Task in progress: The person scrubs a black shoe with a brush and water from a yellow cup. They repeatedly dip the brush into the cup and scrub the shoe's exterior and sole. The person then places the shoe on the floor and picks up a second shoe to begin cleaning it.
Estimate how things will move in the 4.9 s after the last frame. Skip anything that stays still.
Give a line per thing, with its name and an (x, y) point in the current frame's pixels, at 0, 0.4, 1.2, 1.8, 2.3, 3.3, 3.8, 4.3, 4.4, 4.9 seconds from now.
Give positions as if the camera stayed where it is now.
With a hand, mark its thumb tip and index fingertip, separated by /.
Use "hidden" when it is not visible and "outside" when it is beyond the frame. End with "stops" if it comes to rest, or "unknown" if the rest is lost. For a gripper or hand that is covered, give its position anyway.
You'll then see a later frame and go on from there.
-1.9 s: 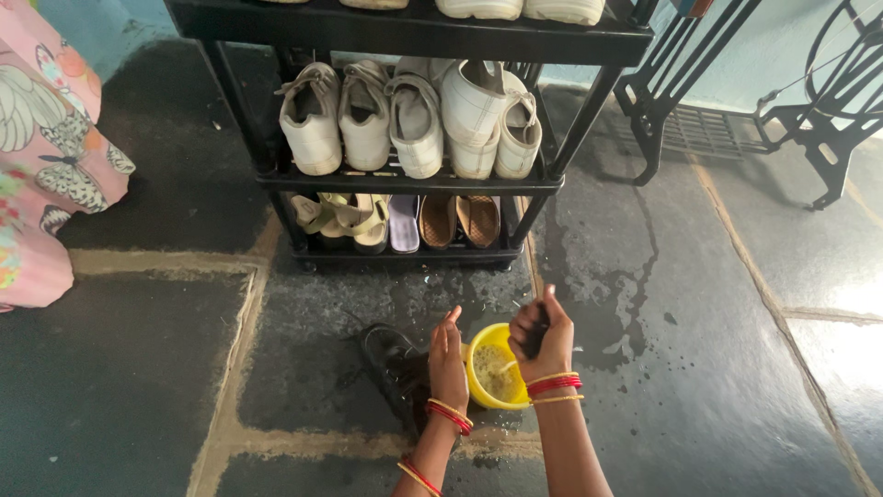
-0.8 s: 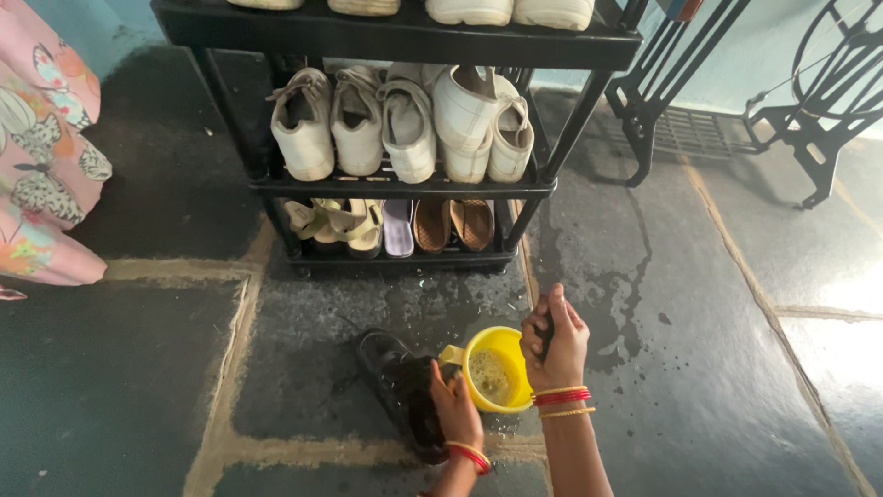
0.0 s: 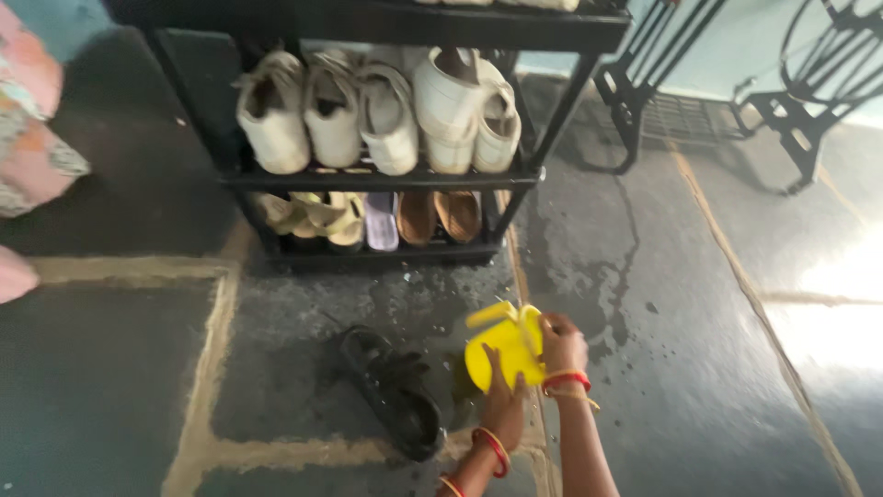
black shoe: (390, 392) (390, 392) (390, 392) (390, 392) (390, 392) (390, 392) (389, 402) (400, 404) (402, 403) (387, 423)
yellow plastic mug: (508, 351) (502, 346) (550, 323) (553, 338) stops
black scrubbing cloth: (552, 329) (481, 348) (553, 325) (434, 360) (419, 356) (432, 343) (401, 364) (420, 352) (441, 342) (463, 362)
left hand: (516, 373)/(483, 347) (447, 365)/(454, 349) (447, 371)/(404, 304) (410, 331)/(361, 254) (409, 316)/(360, 243) (356, 313)/(392, 278) (307, 369)/(286, 353) (323, 338)/(303, 330) (339, 339)/(329, 322) (320, 350)/(355, 309)
right hand: (540, 320)/(538, 329) (470, 344)/(475, 345) (540, 319)/(563, 309) (452, 332)/(455, 328) (467, 323)/(453, 324) (433, 352)/(439, 316) (393, 379)/(404, 343) (411, 372)/(430, 333) (430, 368)/(443, 320) (463, 395)/(464, 329)

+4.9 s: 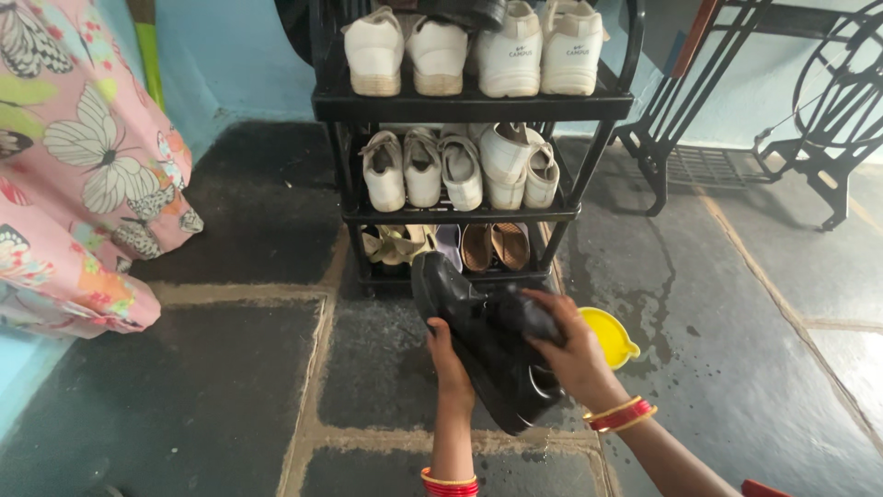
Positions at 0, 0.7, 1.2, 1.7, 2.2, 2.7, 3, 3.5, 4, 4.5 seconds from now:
black shoe: (483, 345) (522, 342) (517, 356) (516, 345) (479, 350) (484, 346) (484, 338) (492, 344) (504, 344) (510, 346)
black scrubbing cloth: (527, 318) (548, 292) (520, 293) (537, 372) (495, 328) (499, 319) (500, 313) (511, 321) (530, 333) (539, 378)
left hand: (428, 317)/(442, 302) (529, 338)/(486, 278) (506, 340)/(482, 293) (518, 340)/(480, 284) (455, 323)/(431, 291) (474, 348)/(446, 282) (482, 339)/(448, 279) (478, 340)/(455, 275) (501, 343)/(470, 276) (492, 353)/(468, 285)
right hand: (528, 340)/(527, 295) (550, 322)/(539, 276) (516, 317)/(513, 294) (529, 290)/(508, 286) (506, 353)/(495, 313) (495, 344)/(489, 322) (499, 335)/(495, 318) (515, 340)/(495, 328) (527, 319)/(510, 309) (521, 303)/(514, 300)

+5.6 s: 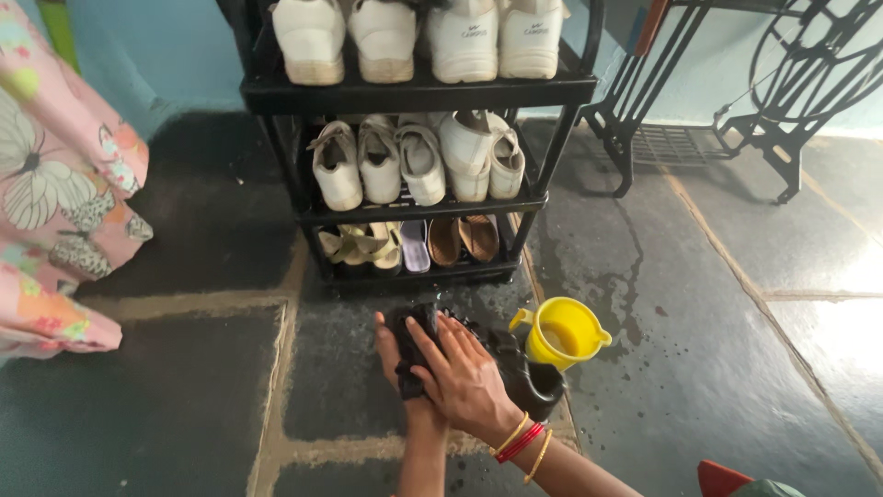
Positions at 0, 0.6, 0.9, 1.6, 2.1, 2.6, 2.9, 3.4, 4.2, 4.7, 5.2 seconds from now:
black shoe: (490, 362) (399, 353) (404, 348) (454, 348) (378, 339) (388, 345) (386, 339) (389, 343) (398, 351) (394, 354) (414, 356)
black scrubbing cloth: (415, 342) (458, 356) (437, 357) (391, 358) (484, 337) (499, 354) (481, 382) (483, 346) (470, 363) (498, 374) (507, 386)
left hand: (382, 338)/(391, 314) (300, 349)/(309, 324) (312, 353)/(346, 319) (345, 365)/(379, 332) (260, 386)/(290, 337) (318, 369)/(359, 322) (353, 339)/(399, 310) (323, 347)/(380, 306) (340, 358)/(375, 321) (339, 364)/(386, 321) (361, 368)/(391, 334)
right hand: (417, 372)/(416, 321) (487, 366)/(464, 336) (459, 364)/(445, 325) (410, 404)/(385, 367) (491, 337)/(483, 294) (477, 313)/(455, 298) (452, 337)/(442, 318) (491, 308)/(486, 290) (464, 339)/(466, 321) (474, 348)/(467, 334) (473, 355)/(474, 337)

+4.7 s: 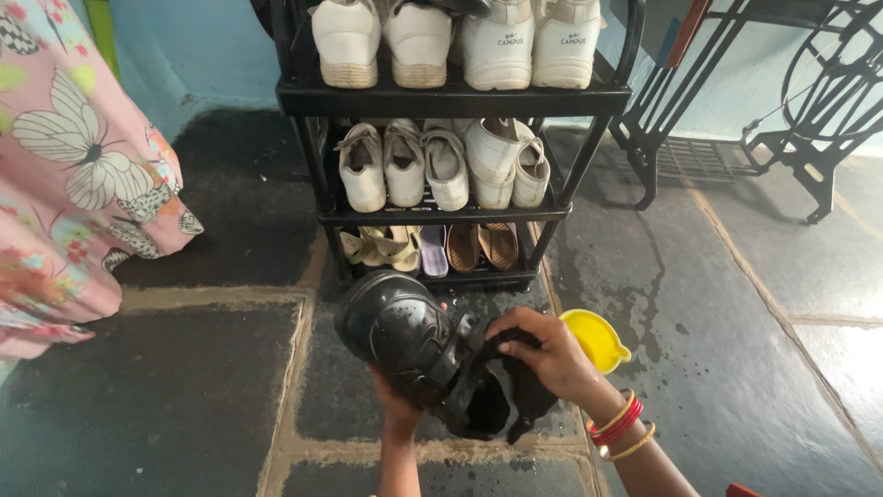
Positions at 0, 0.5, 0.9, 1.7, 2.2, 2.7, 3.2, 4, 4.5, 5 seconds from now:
black shoe: (418, 353) (434, 356) (436, 358) (429, 352) (430, 359) (441, 356) (448, 356) (455, 352) (462, 358) (468, 351)
black scrubbing cloth: (524, 378) (534, 390) (507, 371) (504, 387) (506, 397) (516, 388) (517, 327) (503, 355) (512, 360) (555, 311)
left hand: (364, 361)/(410, 320) (381, 366)/(411, 334) (392, 372)/(424, 345) (387, 364)/(421, 339) (429, 363)/(418, 336) (391, 366)/(426, 340) (399, 368)/(431, 344) (409, 367)/(441, 335) (411, 360)/(439, 339) (426, 348)/(450, 337)
right hand: (501, 351)/(494, 337) (500, 358)/(501, 340) (487, 373)/(491, 356) (483, 369)/(484, 361) (482, 356)/(481, 350) (508, 355)/(496, 352) (519, 336)/(519, 311) (503, 352)/(497, 344) (506, 348)/(497, 342) (567, 288)/(567, 277)

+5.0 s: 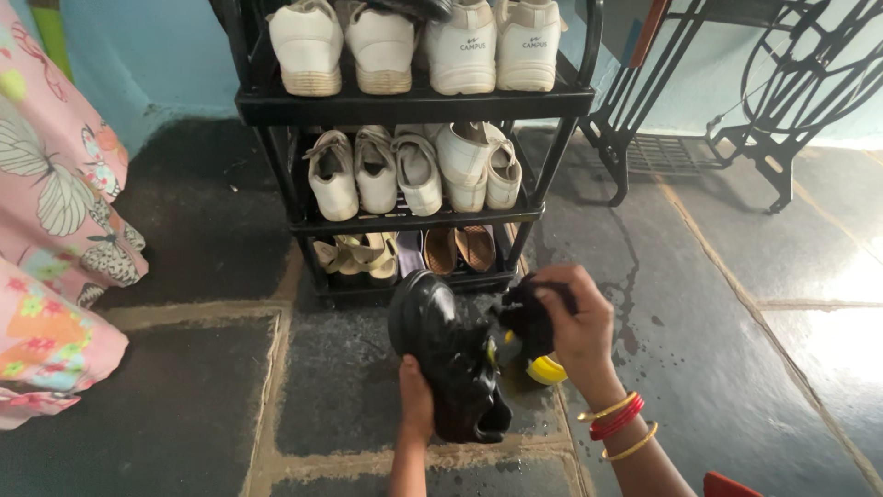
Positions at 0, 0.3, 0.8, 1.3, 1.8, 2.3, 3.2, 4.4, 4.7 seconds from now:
black shoe: (447, 356) (454, 357) (455, 361) (429, 339) (429, 342) (440, 345) (439, 349) (461, 355) (463, 354)
black scrubbing cloth: (528, 313) (486, 324) (512, 331) (485, 352) (488, 344) (484, 350) (479, 349) (496, 342) (496, 345)
left hand: (404, 355)/(430, 343) (416, 348)/(438, 349) (424, 352)/(431, 339) (403, 339)/(403, 320) (408, 334)/(394, 320) (416, 338)/(406, 324) (405, 346)/(421, 340) (432, 340)/(429, 324) (437, 336)/(433, 325)
right hand: (539, 291)/(539, 280) (497, 312)/(490, 297) (510, 332)/(503, 308) (471, 365)/(473, 333) (479, 338)/(474, 325) (472, 348)/(472, 338) (467, 351)/(469, 343) (484, 341)/(481, 331) (490, 344)/(484, 330)

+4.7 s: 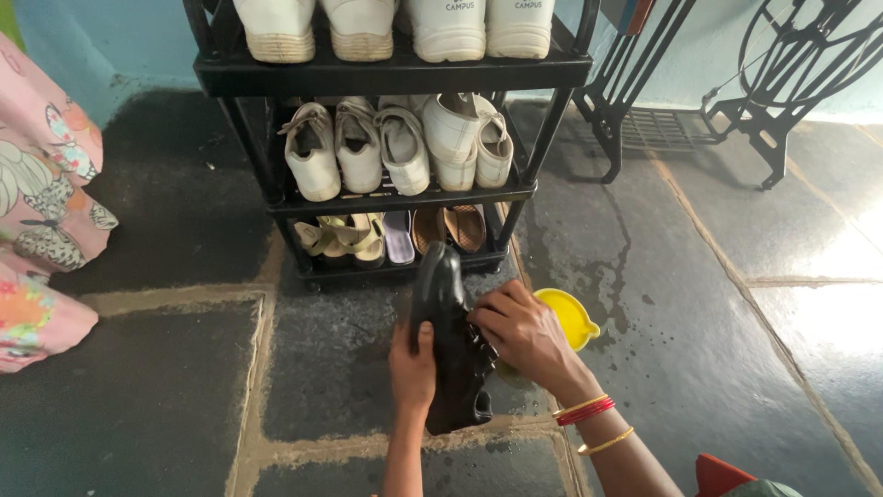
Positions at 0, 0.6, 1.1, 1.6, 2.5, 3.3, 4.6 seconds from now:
black shoe: (451, 340) (453, 341) (455, 341) (462, 340) (475, 352) (473, 354) (452, 357)
black scrubbing cloth: (486, 331) (486, 328) (485, 328) (497, 319) (502, 312) (485, 328) (509, 322)
left hand: (425, 322)/(420, 309) (430, 318)/(415, 296) (428, 320)/(427, 312) (431, 320)/(439, 320) (441, 328)/(447, 320) (447, 323)/(437, 299) (384, 337)/(438, 318)
right hand: (479, 331)/(473, 316) (476, 326)/(475, 315) (475, 323)/(472, 315) (483, 310)/(482, 301) (486, 302)/(487, 294) (466, 325)/(466, 316) (486, 321)/(482, 311)

